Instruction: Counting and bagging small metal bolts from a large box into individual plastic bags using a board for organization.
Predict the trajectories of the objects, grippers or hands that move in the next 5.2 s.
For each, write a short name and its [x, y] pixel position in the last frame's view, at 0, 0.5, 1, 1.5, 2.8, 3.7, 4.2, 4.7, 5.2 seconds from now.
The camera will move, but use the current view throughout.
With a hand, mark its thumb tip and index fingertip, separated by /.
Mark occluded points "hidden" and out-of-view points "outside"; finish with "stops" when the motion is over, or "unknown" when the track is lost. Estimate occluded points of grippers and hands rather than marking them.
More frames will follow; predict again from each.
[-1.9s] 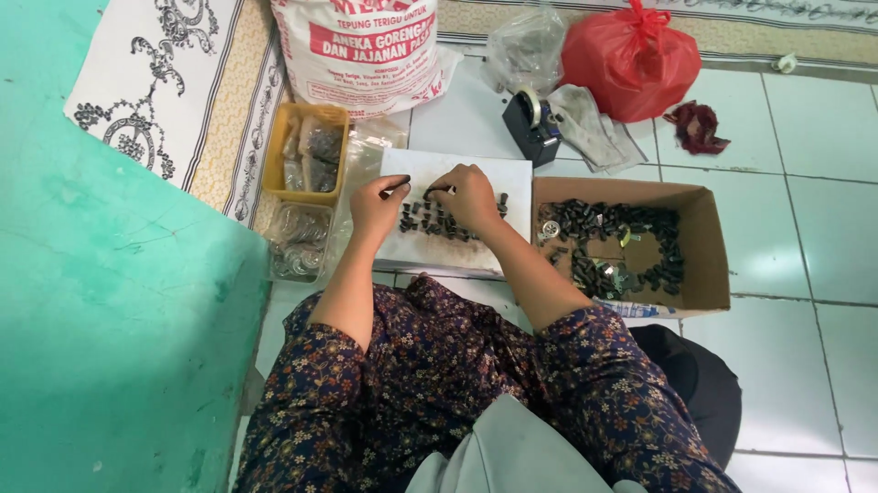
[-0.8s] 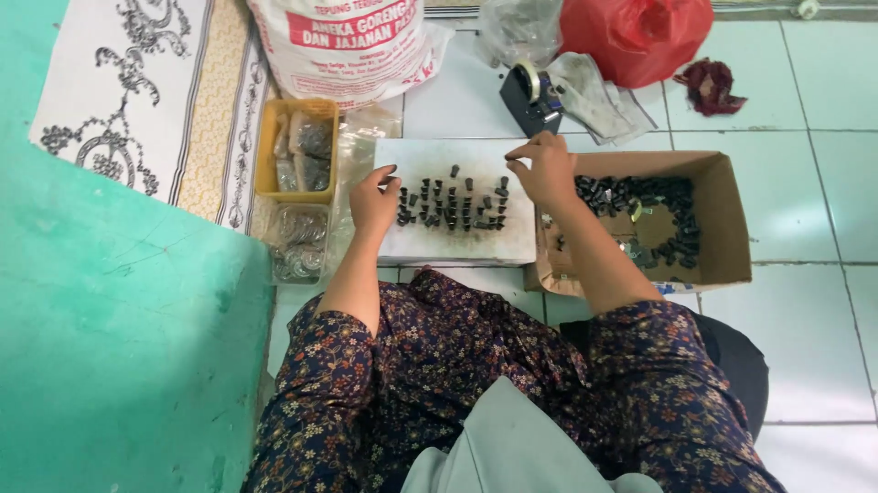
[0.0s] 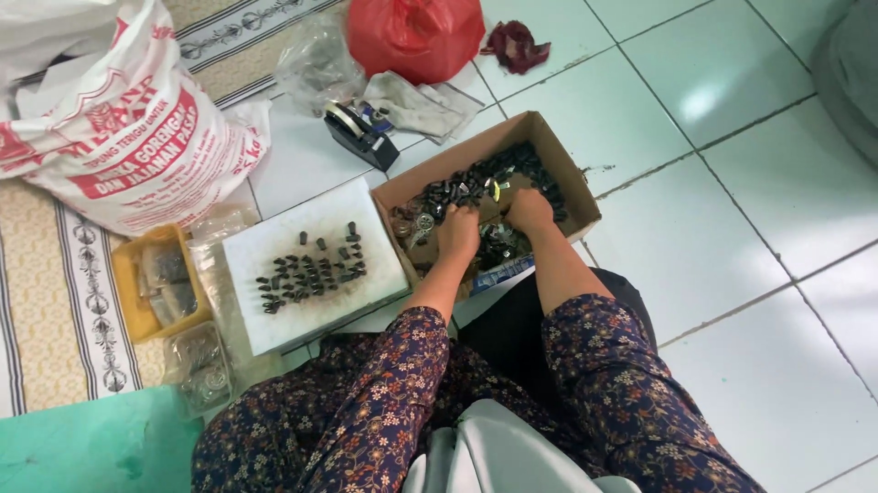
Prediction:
left hand: [472, 224]/[474, 219] [450, 227]/[452, 229] [467, 206]/[468, 206] [463, 213]/[466, 211] [255, 294]/[256, 288] [238, 293]/[237, 285] [192, 340]/[189, 335] [241, 385]/[244, 377] [209, 386]/[220, 387]
right hand: [516, 212]/[518, 212] [476, 217]/[472, 211] [478, 203]/[480, 202] [483, 169]/[482, 170] [254, 287]/[248, 281] [262, 284]/[263, 282] [239, 297]/[231, 295] [262, 370]/[262, 357] [250, 355]/[254, 357]

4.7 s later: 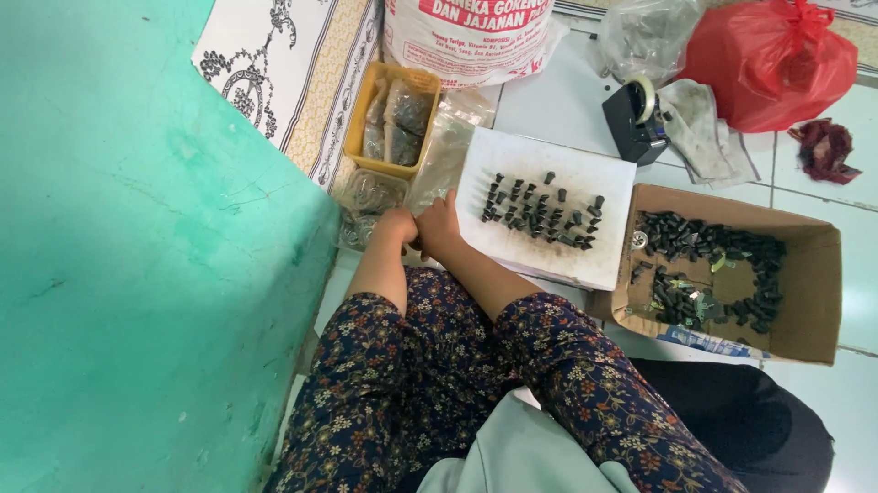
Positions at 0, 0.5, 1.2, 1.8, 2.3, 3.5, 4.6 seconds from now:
small clear plastic bag: hidden [429, 249] [536, 305] [567, 325] [565, 310] [558, 256] [557, 237]
left hand: [406, 236]/[404, 230] [399, 218]/[405, 226] [511, 306]/[517, 291] [570, 337]/[567, 328] [542, 310]/[540, 289] [542, 256]/[536, 249] [554, 242]/[553, 230]
right hand: [427, 239]/[432, 229] [431, 220]/[431, 224] [564, 295]/[558, 288] [578, 327]/[591, 292] [574, 333]/[587, 287] [576, 268]/[594, 203] [580, 224]/[581, 205]

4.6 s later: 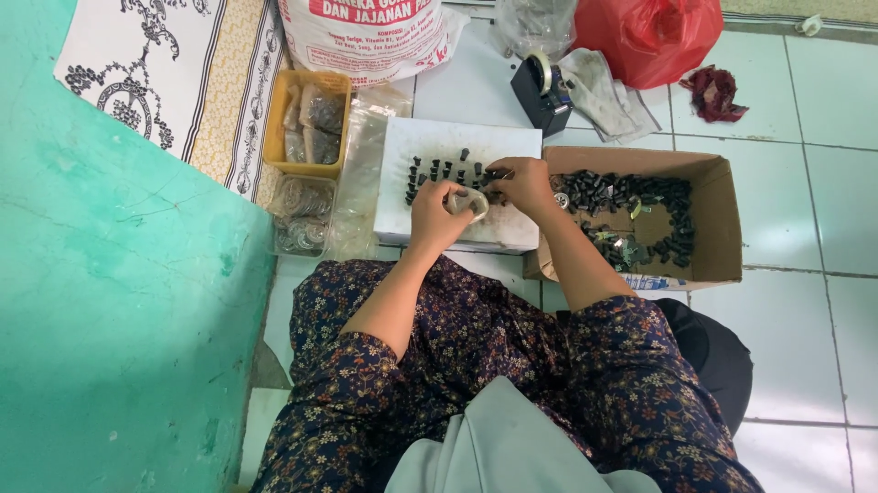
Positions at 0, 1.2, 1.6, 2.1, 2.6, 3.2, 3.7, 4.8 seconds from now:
small clear plastic bag: [466, 204] [452, 202] [461, 203] [459, 193] [448, 189] [424, 194] [439, 188] [437, 185]
handful of small black bolts: hidden hidden hidden [487, 158] [453, 180] hidden hidden hidden
left hand: [464, 209]/[462, 198] [447, 210]/[443, 185] [451, 209]/[454, 186] [448, 202]/[449, 179] [449, 196]/[441, 175] [408, 190]/[413, 178] [431, 196]/[435, 177] [439, 191]/[434, 167]
right hand: [493, 190]/[491, 171] [496, 198]/[495, 175] [465, 198]/[466, 181] [482, 176]/[487, 152] [461, 190]/[439, 162] [446, 197]/[441, 163] [463, 199]/[461, 193] [448, 180]/[444, 161]

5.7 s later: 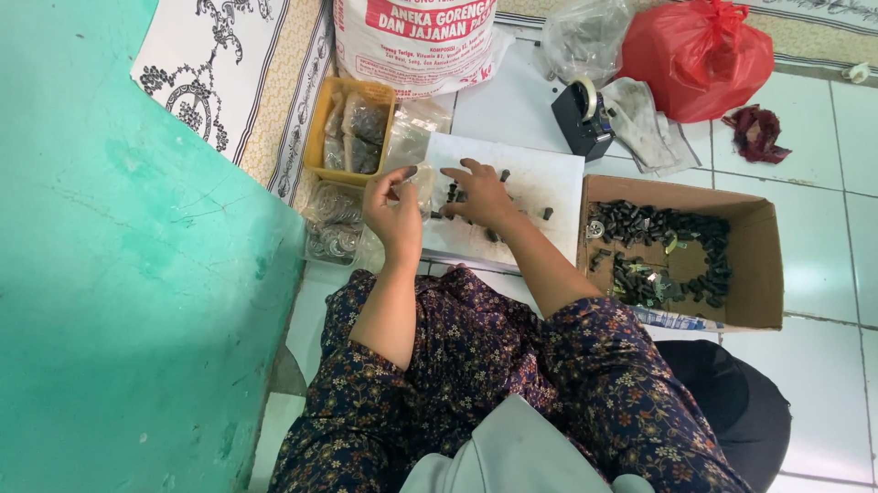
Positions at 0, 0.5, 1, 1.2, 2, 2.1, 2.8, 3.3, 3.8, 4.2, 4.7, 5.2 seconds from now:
small clear plastic bag: [420, 192] [454, 195] [460, 182] [451, 186] [394, 171] [401, 174] [504, 206] [524, 209] [495, 212] [503, 213] [506, 218] [513, 220]
handful of small black bolts: [454, 196] [476, 194] [492, 144] [458, 162] hidden hidden hidden hidden hidden hidden hidden hidden
handful of small black bolts: hidden hidden hidden hidden hidden hidden [466, 211] [476, 208] [448, 184] [499, 182] [503, 196] [507, 206]
left hand: [406, 189]/[412, 169] [445, 190]/[452, 170] [455, 189]/[451, 163] [447, 183]/[445, 160] [385, 176]/[387, 154] [396, 181]/[401, 158] [453, 185]/[452, 160] [479, 214]/[475, 201] [461, 187]/[455, 183] [511, 187]/[498, 180] [511, 196]/[505, 183] [507, 211]/[511, 190]
right hand: [444, 210]/[444, 170] [468, 199]/[469, 192] [485, 161]/[491, 141] [457, 179]/[453, 153] [424, 222]/[418, 210] [437, 203]/[436, 205] [515, 187]/[511, 185] [531, 194]/[526, 192] [502, 198]/[503, 196] [506, 196]/[510, 191] [506, 202]/[510, 198] [518, 211]/[516, 195]

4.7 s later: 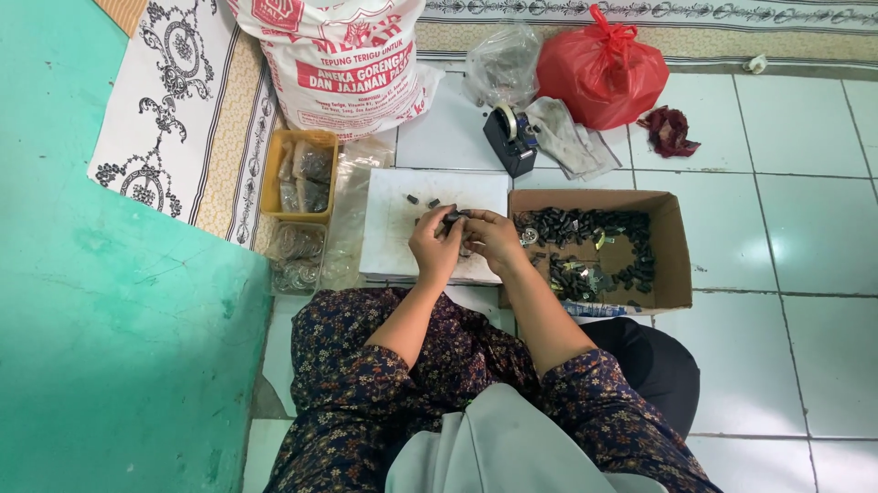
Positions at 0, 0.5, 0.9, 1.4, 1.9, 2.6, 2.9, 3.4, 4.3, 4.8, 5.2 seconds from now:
small clear plastic bag: [462, 236] [468, 237] [472, 235] [467, 224] [466, 228] [457, 219] [457, 220] [467, 214] [457, 221] stops
handful of small black bolts: [451, 219] [457, 227] [469, 234] hidden hidden hidden hidden hidden hidden hidden hidden
left hand: [460, 217]/[453, 206] [460, 231]/[459, 211] [465, 237]/[470, 215] [452, 228]/[456, 208] [457, 209]/[455, 191] [451, 215]/[442, 202] [451, 211]/[447, 203] [455, 261]/[450, 215] [438, 197]/[428, 191] [461, 214]/[457, 201] [409, 202]/[403, 189]
right hand: [460, 221]/[465, 217] [470, 229]/[468, 214] [475, 225]/[472, 214] [470, 219]/[467, 207] [479, 211]/[476, 199] [477, 212]/[468, 200] [467, 217]/[464, 207] [485, 211]/[480, 197] [471, 220]/[468, 206] [474, 219]/[469, 200] [478, 217]/[475, 198]

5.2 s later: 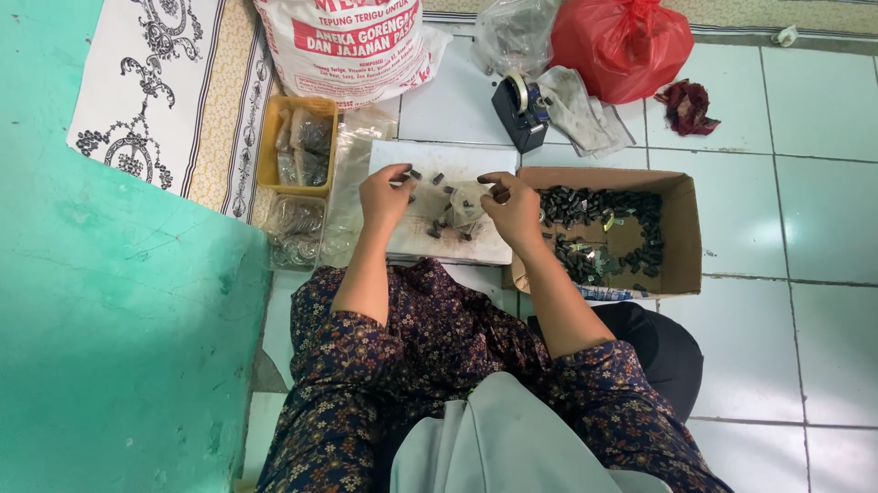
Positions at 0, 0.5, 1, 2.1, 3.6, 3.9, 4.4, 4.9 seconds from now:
small clear plastic bag: [466, 204] [468, 207] [472, 213] [417, 187] [425, 190] [421, 199] [418, 203] [419, 188]
handful of small black bolts: hidden hidden hidden [468, 212] [437, 164] [421, 176] [419, 190] hidden
left hand: [414, 183]/[408, 169] [427, 190]/[428, 179] [475, 197]/[467, 181] [404, 184]/[401, 185] [416, 184]/[414, 186] [412, 187]/[412, 183] [401, 188]/[401, 179] [402, 188]/[402, 182]
right hand: [486, 201]/[483, 181] [485, 205]/[481, 184] [484, 202]/[482, 183] [463, 233]/[472, 201] [435, 181]/[433, 157] [426, 185]/[410, 169] [426, 192]/[411, 184] [446, 192]/[435, 184]

